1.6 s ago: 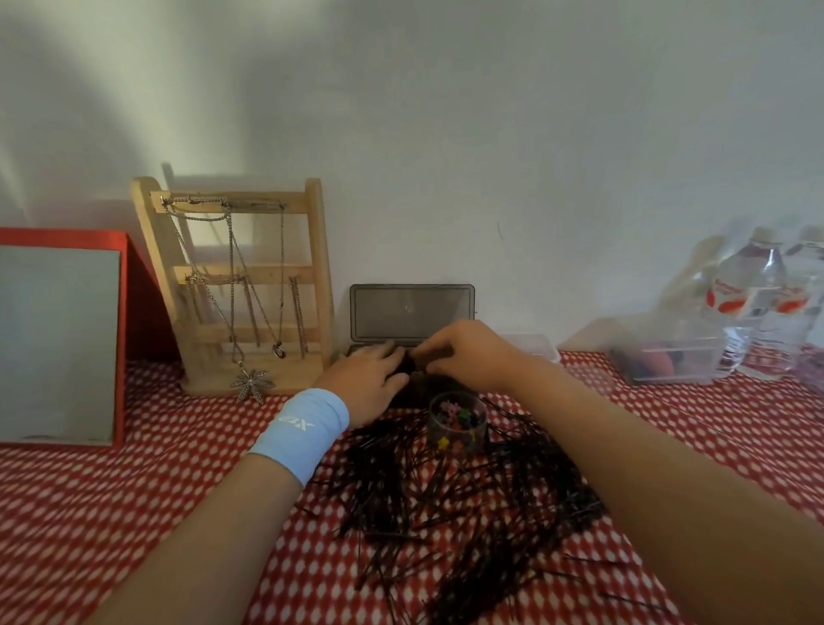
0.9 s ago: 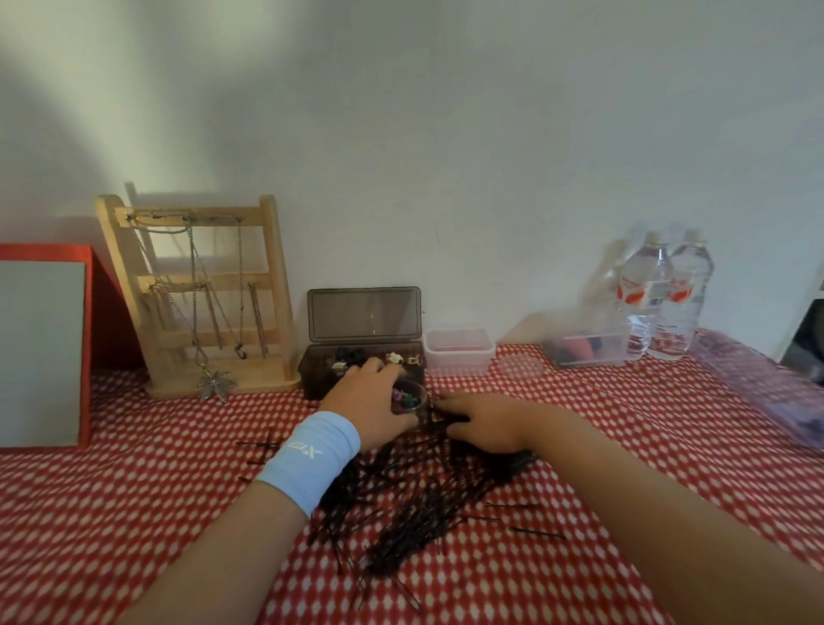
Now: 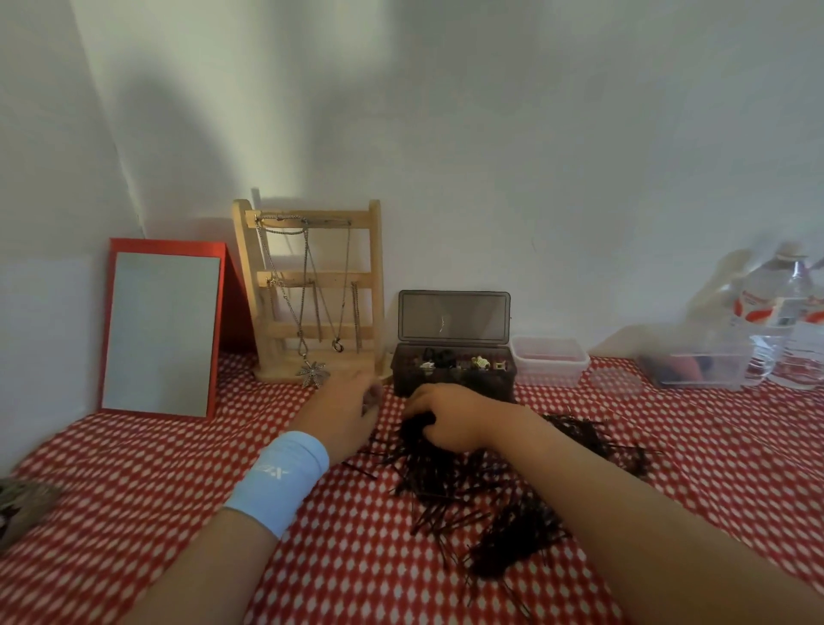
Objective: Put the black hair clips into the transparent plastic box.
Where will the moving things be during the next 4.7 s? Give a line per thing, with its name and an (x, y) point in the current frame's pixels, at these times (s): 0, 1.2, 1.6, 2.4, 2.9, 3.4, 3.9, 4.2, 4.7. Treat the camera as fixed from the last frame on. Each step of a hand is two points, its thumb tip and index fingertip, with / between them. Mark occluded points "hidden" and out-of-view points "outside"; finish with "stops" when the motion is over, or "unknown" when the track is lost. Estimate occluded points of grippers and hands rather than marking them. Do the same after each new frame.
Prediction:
small round clear tub of colorful hair clips: (371, 397) (351, 401) stops
pile of black bobby pins: (496, 483) (499, 497) (506, 487) (514, 489) (514, 489) (518, 488) (520, 493) (526, 498) (549, 476)
left hand: (376, 401)/(386, 392) (395, 426)/(417, 408) (472, 429)/(487, 416) (454, 396)/(466, 373) (458, 393)/(474, 382) (547, 442)/(525, 403) (563, 475)/(533, 406) (511, 605)/(544, 462) (544, 507)/(555, 415)
right hand: (427, 428)/(399, 413) (452, 448)/(443, 447) (519, 406)/(517, 410) (504, 390)/(492, 389) (505, 361)/(486, 365) (588, 426)/(553, 426) (554, 456)/(550, 403) (597, 558)/(547, 475) (643, 564)/(638, 527)

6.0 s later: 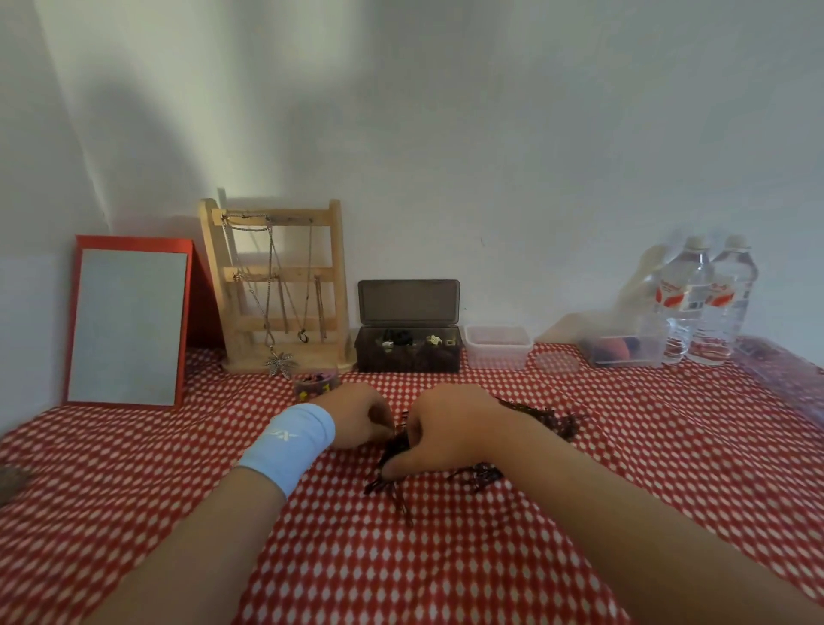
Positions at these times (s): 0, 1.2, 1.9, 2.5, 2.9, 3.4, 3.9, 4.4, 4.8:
left hand: (394, 427)/(395, 426) (485, 344)/(485, 323) (495, 345)/(489, 308) (494, 352)/(488, 351) (490, 343)/(492, 329) (447, 343)/(460, 347) (458, 400)/(449, 400) (439, 401)/(433, 407) (445, 389)/(440, 393)
right hand: (385, 471)/(424, 457) (498, 349)/(487, 329) (512, 313)/(511, 324) (514, 319)/(519, 309) (501, 343)/(505, 312) (471, 384)/(456, 374) (462, 398)/(452, 395) (447, 415)/(442, 404) (455, 393)/(444, 389)

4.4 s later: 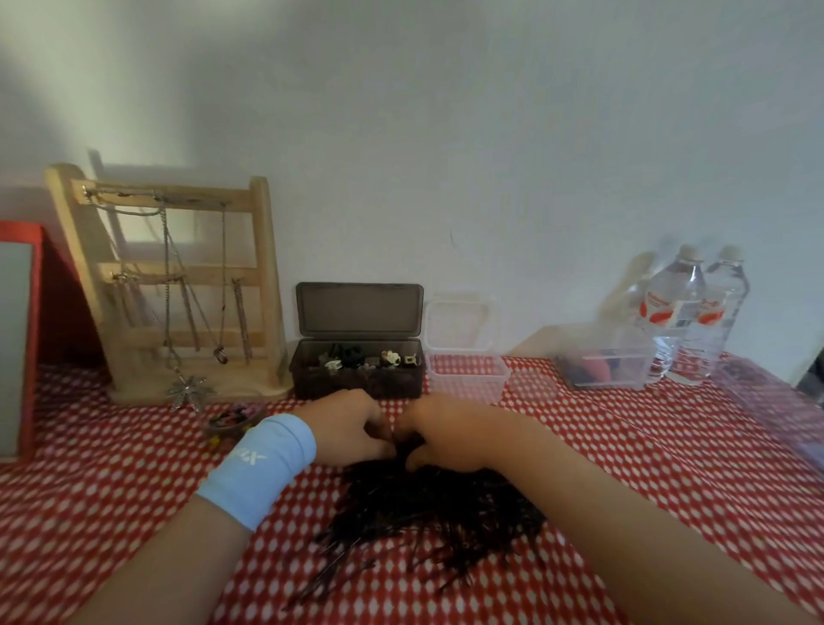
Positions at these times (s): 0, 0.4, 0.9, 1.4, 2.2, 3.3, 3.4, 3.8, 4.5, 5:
bunch of black bobby pins: (407, 445) (419, 433) (422, 403) (417, 383) (454, 339) (442, 339) (437, 338) (447, 344) (479, 341) (452, 370)
left hand: (395, 447)/(388, 454) (403, 435)/(397, 438) (405, 414)/(401, 395) (379, 357)/(396, 335) (436, 395)/(441, 381) (421, 366)/(443, 362) (418, 362)/(449, 355) (403, 307)/(415, 285) (429, 317)/(449, 309) (444, 365)/(451, 363)
right hand: (405, 465)/(399, 446) (416, 437)/(402, 429) (423, 409)/(409, 412) (402, 390)/(403, 397) (441, 324)/(440, 322) (426, 342)/(418, 341) (423, 342)/(416, 344) (429, 345)/(425, 347) (473, 350)/(462, 347) (457, 372)/(447, 374)

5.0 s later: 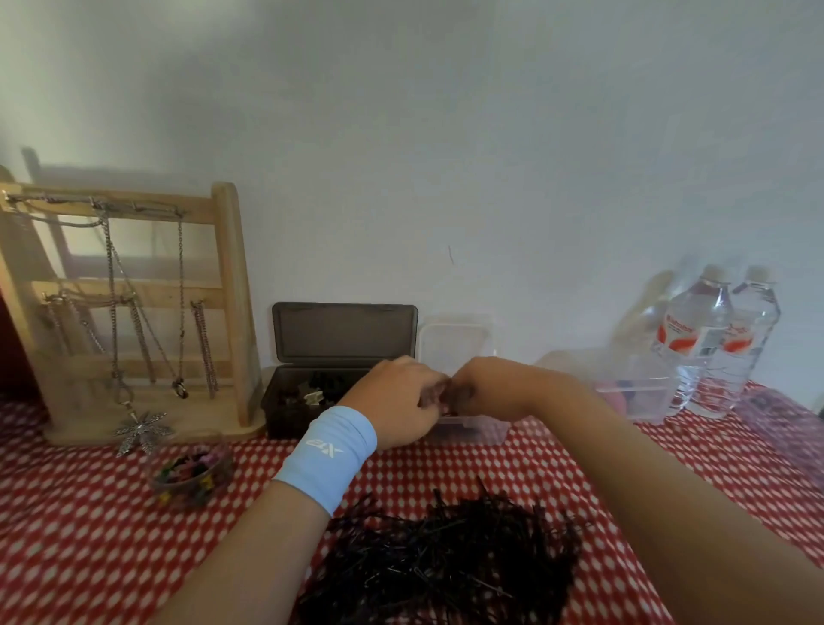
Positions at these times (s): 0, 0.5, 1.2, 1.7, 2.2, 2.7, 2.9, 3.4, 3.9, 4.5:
bunch of black bobby pins: (449, 402) (455, 433) stops
bunch of black bobby pins: hidden hidden hidden hidden (469, 504) (455, 504) (468, 478) (497, 446) (490, 453) (482, 458)
left hand: (441, 402)/(449, 397) (453, 421)/(458, 395) (441, 519)/(449, 504) (469, 547)/(452, 499) (461, 512)/(445, 507) (430, 517)/(429, 482) (431, 500)/(427, 497) (436, 426)/(453, 406) (459, 413)/(477, 358) (442, 422)/(471, 388)
right hand: (455, 407)/(444, 408) (492, 403)/(466, 412) (491, 546)/(462, 495) (470, 515)/(454, 502) (451, 525)/(444, 508) (454, 505)/(459, 512) (464, 472)/(459, 482) (484, 404)/(465, 443) (476, 476)/(471, 442) (457, 416)/(434, 432)

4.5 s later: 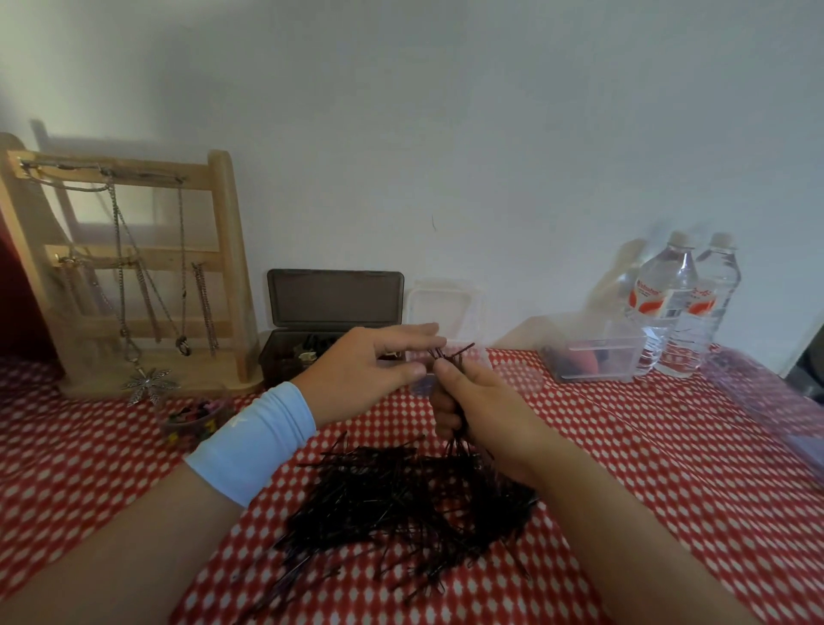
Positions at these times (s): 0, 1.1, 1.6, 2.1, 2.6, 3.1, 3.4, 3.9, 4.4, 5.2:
bunch of black bobby pins: (457, 399) (429, 347) (459, 332) (430, 356) (429, 350) (431, 357) (423, 371) (440, 349) (438, 340) (447, 340)
left hand: (421, 367)/(446, 337) (436, 376)/(444, 390) (408, 378)/(406, 399) (390, 352)/(386, 371) (415, 370)/(424, 389) (374, 337)/(384, 360) (403, 337)/(428, 324) (397, 340)/(404, 311) (425, 384)/(436, 395) (406, 357)/(424, 347)
right hand: (434, 363)/(415, 379) (416, 321)/(402, 324) (458, 306)/(454, 303) (417, 325)/(394, 349) (405, 342)/(393, 364) (414, 336)/(410, 351) (399, 358)/(397, 364) (438, 346)/(426, 340) (427, 334)/(430, 319) (436, 332)/(419, 309)

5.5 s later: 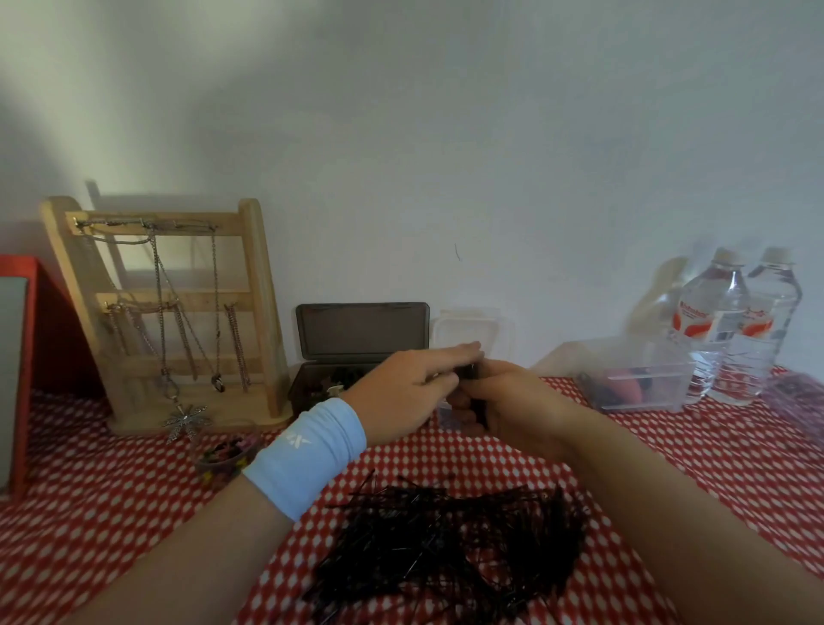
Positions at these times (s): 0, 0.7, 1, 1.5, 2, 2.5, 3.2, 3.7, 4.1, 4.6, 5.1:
bunch of black bobby pins: (472, 389) (465, 400) (476, 423) (476, 423) hidden hidden hidden hidden hidden hidden hidden
small black claw clip: hidden hidden hidden hidden (504, 480) (470, 457) (450, 429) (385, 365) hidden hidden hidden
left hand: (452, 369)/(481, 342) (455, 399)/(471, 388) (462, 400)/(473, 383) (491, 535)/(494, 512) (517, 512)/(501, 464) (467, 476)/(459, 449) (441, 460)/(440, 439) (369, 372)/(378, 368) (385, 488)/(389, 469) (419, 506)/(431, 455) (373, 541)/(384, 497)
right hand: (453, 389)/(435, 386) (473, 394)/(458, 392) (497, 390)/(477, 398) (527, 545)/(500, 531) (515, 478)/(494, 480) (487, 458)/(459, 441) (462, 443)/(452, 420) (392, 358)/(392, 347) (421, 481)/(403, 458) (465, 477)/(449, 471) (406, 562)/(406, 500)

